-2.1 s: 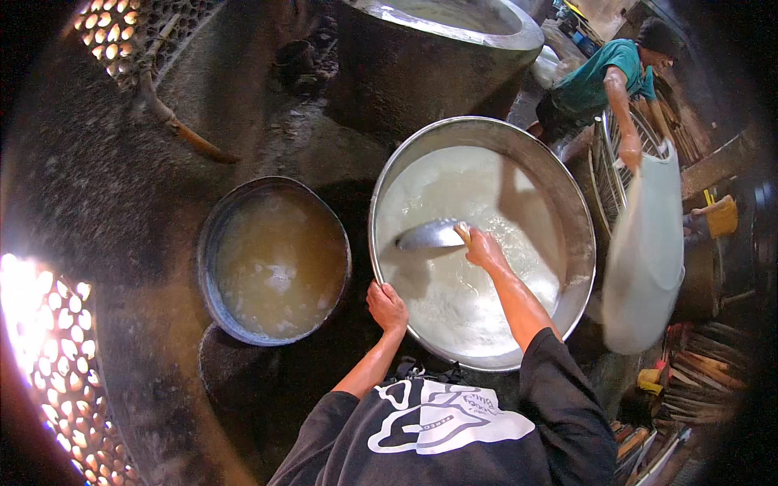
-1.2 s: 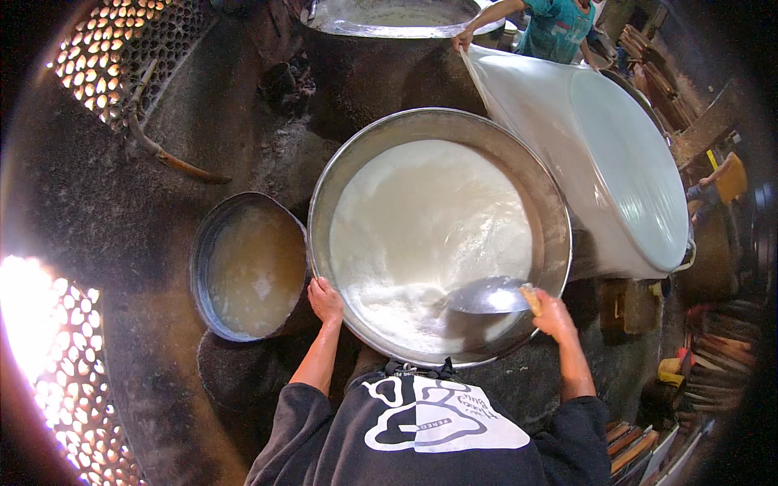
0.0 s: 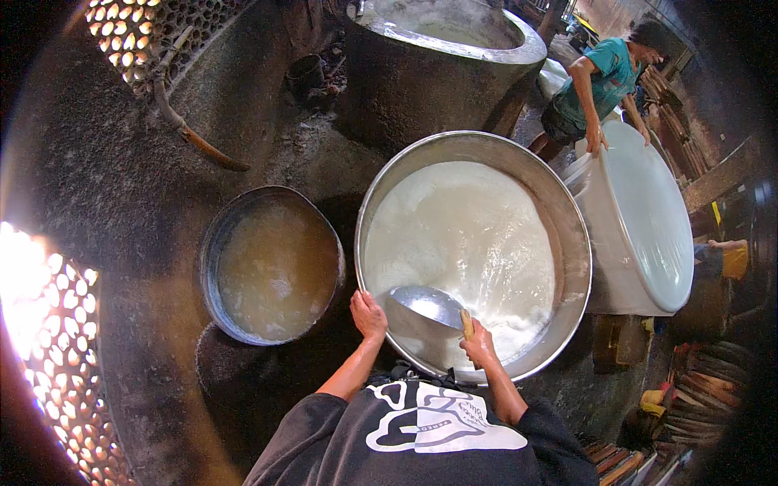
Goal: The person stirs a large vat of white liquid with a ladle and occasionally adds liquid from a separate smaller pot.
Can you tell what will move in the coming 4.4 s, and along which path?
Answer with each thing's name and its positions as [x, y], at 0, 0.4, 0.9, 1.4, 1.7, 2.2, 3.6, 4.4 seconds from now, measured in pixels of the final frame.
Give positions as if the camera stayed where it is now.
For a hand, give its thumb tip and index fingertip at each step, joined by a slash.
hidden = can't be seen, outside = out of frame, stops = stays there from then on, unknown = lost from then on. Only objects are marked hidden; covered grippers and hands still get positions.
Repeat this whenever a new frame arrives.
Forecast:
metal ladle with wooden handle: [432, 307] [424, 237] [454, 289] [510, 324] [536, 262] [472, 289] [465, 302] [523, 259]
right hand: [465, 341]/[469, 322] [470, 266]/[471, 243] [482, 306]/[485, 292] [548, 345]/[549, 325] [566, 298]/[572, 278] [502, 315]/[505, 302] [491, 321]/[495, 308] [548, 289]/[554, 273]

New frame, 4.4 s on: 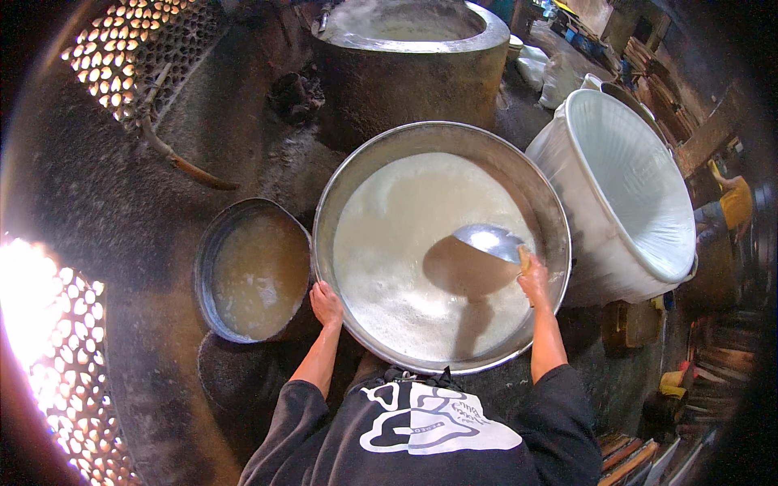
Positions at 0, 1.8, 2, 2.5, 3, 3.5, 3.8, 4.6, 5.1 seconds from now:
metal ladle with wooden handle: [492, 243] [438, 294] [466, 314] [502, 245] [447, 280] [396, 301] [382, 229] [462, 306] [502, 244]
right hand: [523, 271]/[528, 253] [465, 309]/[468, 297] [497, 332]/[499, 315] [541, 283]/[544, 258] [478, 306]/[481, 293] [436, 334]/[440, 309] [432, 262]/[428, 236] [492, 324]/[493, 308] [543, 277]/[546, 254]

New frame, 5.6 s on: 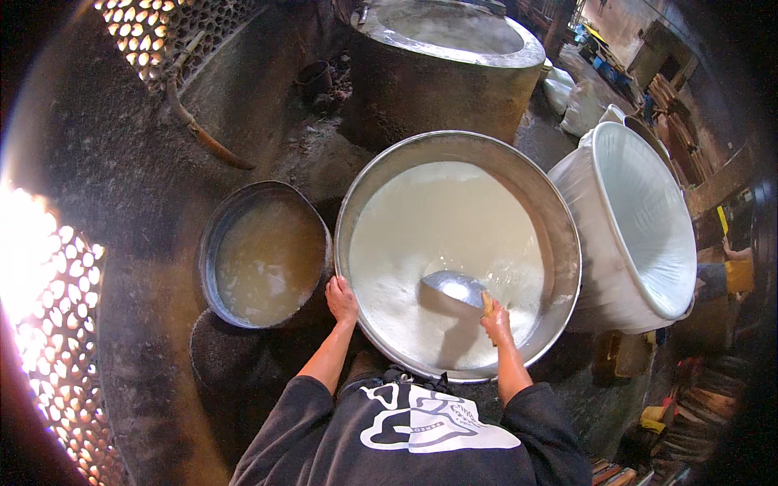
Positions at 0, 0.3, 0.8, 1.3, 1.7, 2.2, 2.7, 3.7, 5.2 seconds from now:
metal ladle with wooden handle: [457, 289] [423, 303] [410, 230] [440, 290] [484, 326] [512, 255] [444, 291] [414, 252] [467, 280]
right hand: [486, 317]/[489, 305] [452, 337]/[458, 320] [453, 263]/[455, 240] [469, 308]/[472, 297] [515, 348]/[517, 329] [537, 290]/[543, 273] [473, 321]/[477, 310] [451, 269]/[454, 254] [497, 309]/[501, 297]

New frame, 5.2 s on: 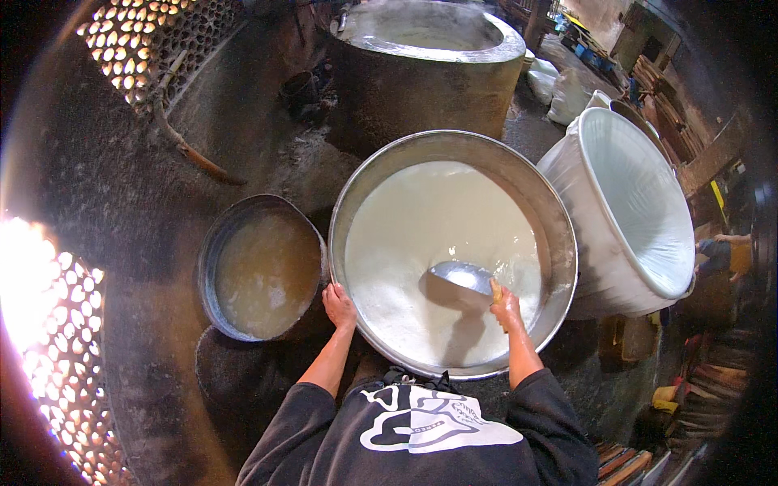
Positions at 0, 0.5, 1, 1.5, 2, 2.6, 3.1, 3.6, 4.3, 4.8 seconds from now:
metal ladle with wooden handle: [463, 277] [413, 306] [402, 234] [438, 293] [493, 322] [471, 270] [421, 304] [401, 237] [457, 308] [508, 301]
right hand: [495, 304]/[498, 291] [446, 340]/[450, 321] [441, 258]/[443, 237] [468, 310]/[471, 298] [535, 342]/[534, 321] [504, 297]/[506, 285] [453, 337]/[457, 321] [451, 268]/[450, 241] [484, 323]/[486, 310] [552, 326]/[552, 300]

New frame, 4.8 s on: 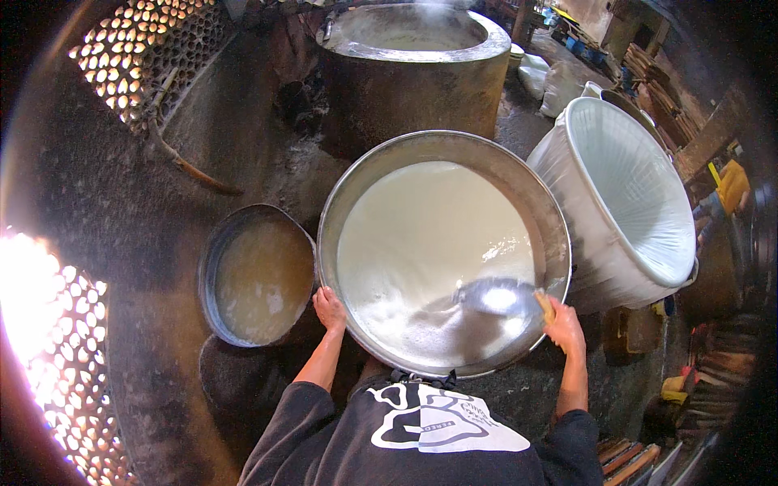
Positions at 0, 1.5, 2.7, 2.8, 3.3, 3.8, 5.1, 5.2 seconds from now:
metal ladle with wooden handle: [501, 299] [363, 264] [299, 283] [285, 293] [268, 281] [381, 259] [342, 251] [306, 242]
left hand: [327, 287]/[326, 290] [302, 316]/[304, 311] [235, 404]/[239, 402] [233, 404]/[236, 403] [231, 378]/[233, 375] [263, 337]/[264, 330] [252, 349]/[254, 342] [246, 354]/[248, 347]
right hand: [547, 322]/[546, 296] [409, 334]/[419, 304] [316, 321]/[321, 320] [307, 332]/[312, 331] [298, 326]/[301, 320] [420, 318]/[425, 315] [341, 319]/[345, 324] [315, 312]/[320, 315]

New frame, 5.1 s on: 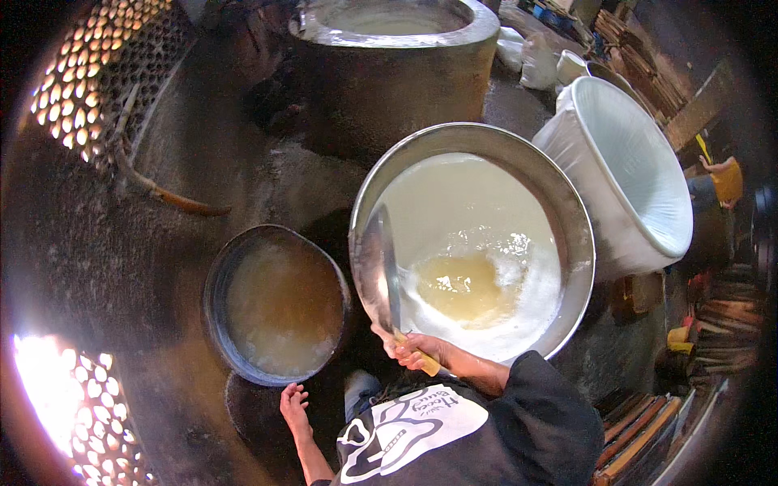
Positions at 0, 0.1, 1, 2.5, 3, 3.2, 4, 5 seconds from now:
metal ladle with wooden handle: [381, 273] [339, 272] [299, 314] [493, 279] [455, 280] [404, 267] [319, 301] [358, 274]
left hand: [296, 392]/[294, 384] [290, 398]/[288, 390] [276, 462]/[276, 459] [305, 375]/[301, 364] [303, 379]/[300, 369] [295, 392]/[293, 383] [276, 466]/[276, 462] [288, 400]/[284, 391]
right hand: [396, 346]/[400, 350] [369, 347]/[374, 348] [333, 347]/[335, 344] [494, 333]/[498, 330] [432, 327]/[434, 330] [406, 331]/[404, 336] [354, 305]/[357, 311] [429, 316]/[431, 311]

